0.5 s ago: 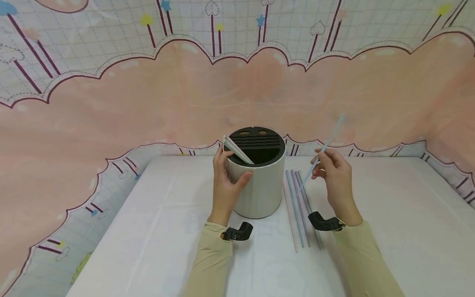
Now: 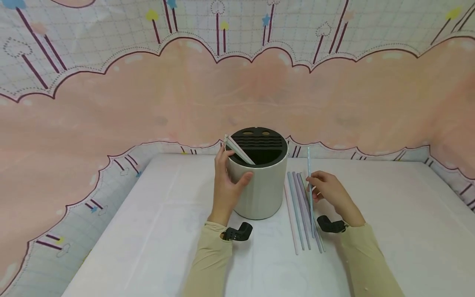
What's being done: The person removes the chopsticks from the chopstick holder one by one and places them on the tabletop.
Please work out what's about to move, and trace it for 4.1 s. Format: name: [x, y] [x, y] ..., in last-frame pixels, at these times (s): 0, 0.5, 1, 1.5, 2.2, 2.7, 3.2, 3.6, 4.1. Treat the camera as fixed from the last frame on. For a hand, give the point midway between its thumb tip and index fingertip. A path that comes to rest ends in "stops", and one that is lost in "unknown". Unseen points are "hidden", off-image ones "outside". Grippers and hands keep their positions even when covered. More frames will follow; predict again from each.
light blue chopstick: [310, 191] [316, 211] stops
light green chopstick: [241, 150] [241, 150] [241, 150] [241, 150] [241, 150] [245, 154] [274, 151] [307, 146] [345, 141]
right hand: [302, 179] [305, 194] [309, 184] [294, 161] [251, 165] [249, 173] [259, 164] [286, 151] [333, 139]

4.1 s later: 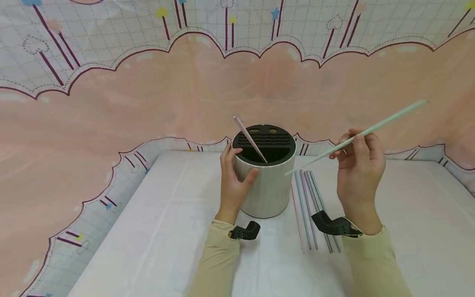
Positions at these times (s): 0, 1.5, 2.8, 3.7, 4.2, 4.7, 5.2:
light green chopstick: [356, 137] [327, 208] hidden [325, 206] stops
light pink chopstick: [251, 139] [251, 139] [251, 139] [253, 147] [307, 136] [321, 169] [334, 191]
right hand: [344, 135] [318, 191] [263, 162] [254, 169] [293, 139] [327, 140] [324, 176]

